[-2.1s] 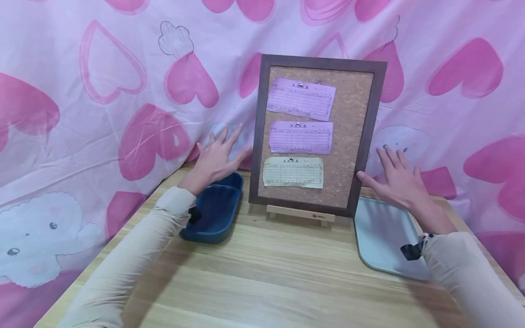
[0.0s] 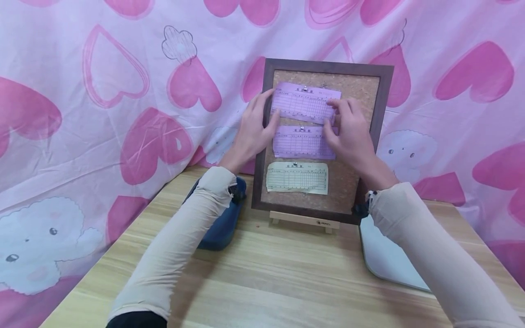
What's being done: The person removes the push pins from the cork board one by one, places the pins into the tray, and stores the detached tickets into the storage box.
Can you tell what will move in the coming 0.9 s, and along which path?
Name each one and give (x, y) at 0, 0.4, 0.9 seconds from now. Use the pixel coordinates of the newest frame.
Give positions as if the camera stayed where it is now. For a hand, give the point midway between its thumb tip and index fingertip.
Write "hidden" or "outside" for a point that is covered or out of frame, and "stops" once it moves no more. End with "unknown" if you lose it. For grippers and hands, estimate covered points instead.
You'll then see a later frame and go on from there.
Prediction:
right hand: (330, 109) (314, 102) (310, 91)

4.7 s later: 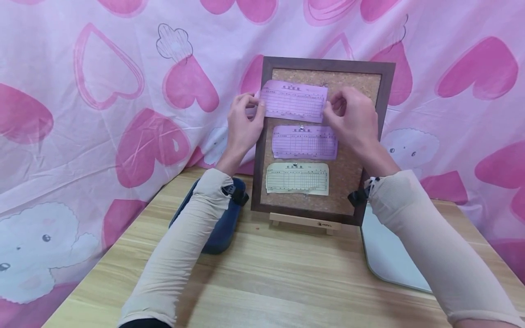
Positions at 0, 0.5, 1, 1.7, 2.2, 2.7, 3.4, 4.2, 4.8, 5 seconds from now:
purple paper ticket: (294, 101) (285, 102) (276, 106) (270, 120) (264, 146) (259, 167) (234, 198) (224, 202) (226, 211) (229, 215)
small metal push pin: hidden hidden hidden (384, 154) (392, 178) (394, 192) (383, 209) (381, 226) stops
left hand: (263, 102) (256, 104) (249, 107) (239, 116) (228, 125) (226, 136) (224, 167) (214, 173) (219, 179) (221, 180)
right hand: (333, 102) (346, 109) (364, 124) (390, 156) (397, 181) (400, 195) (388, 214) (385, 230) (384, 233) (384, 234)

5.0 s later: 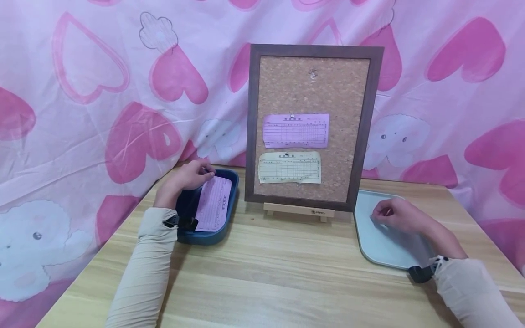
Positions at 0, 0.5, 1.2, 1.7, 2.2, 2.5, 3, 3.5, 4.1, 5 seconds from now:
left hand: (213, 174) (215, 172) (233, 149) (246, 136) (259, 129) (262, 127) (265, 129) stops
right hand: (376, 221) (379, 218) (379, 187) (363, 168) (336, 154) (324, 147) (308, 135) (300, 123) (294, 117) (294, 119)

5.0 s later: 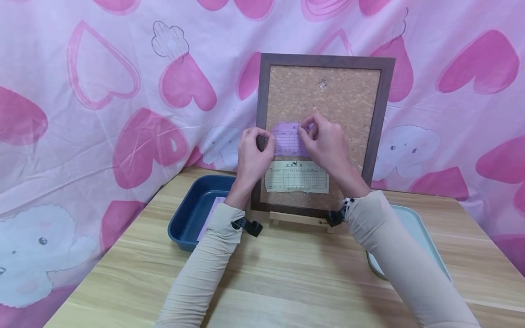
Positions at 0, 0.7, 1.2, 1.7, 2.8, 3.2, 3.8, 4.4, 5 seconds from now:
purple paper ticket: (295, 139) (298, 140) (300, 143) (294, 144) (281, 146) (269, 147) (255, 160) (236, 181) (217, 197)
small metal push pin: (300, 127) (305, 129) hidden hidden (385, 173) (384, 190) (385, 213) (387, 223) (385, 226)
left hand: (273, 137) (273, 138) (270, 140) (261, 140) (247, 146) (232, 143) (220, 149) (211, 156) (206, 165)
right hand: (303, 127) (308, 130) (322, 138) (336, 150) (390, 177) (388, 193) (390, 218) (391, 227) (390, 231)

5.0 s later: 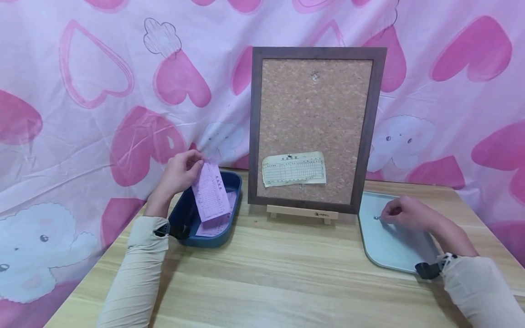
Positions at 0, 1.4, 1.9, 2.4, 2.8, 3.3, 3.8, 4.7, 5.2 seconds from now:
purple paper ticket: (211, 191) (216, 211) stops
left hand: (202, 161) (227, 170) (241, 170) (250, 166) (261, 165) (266, 161) stops
right hand: (385, 221) (385, 221) (379, 204) (376, 189) (365, 180) (326, 176) (308, 169) (291, 158) (291, 158)

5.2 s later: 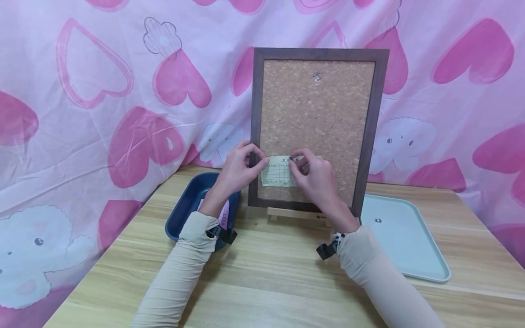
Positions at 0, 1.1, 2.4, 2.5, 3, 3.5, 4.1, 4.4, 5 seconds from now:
pale yellow paper ticket: (287, 171) (287, 171) (260, 174) (255, 177) (244, 170) (230, 176) (206, 189) (211, 196) (212, 210)
small metal push pin: (291, 159) (290, 159) hidden hidden hidden (378, 193) (383, 204) (383, 212) (384, 220)
left hand: (266, 160) (266, 160) (237, 158) (234, 158) (222, 151) (212, 149) (200, 157) (210, 170) (221, 185)
right hand: (292, 160) (293, 162) (371, 173) (375, 175) (382, 186) (383, 196) (388, 208) (388, 217) (388, 223)

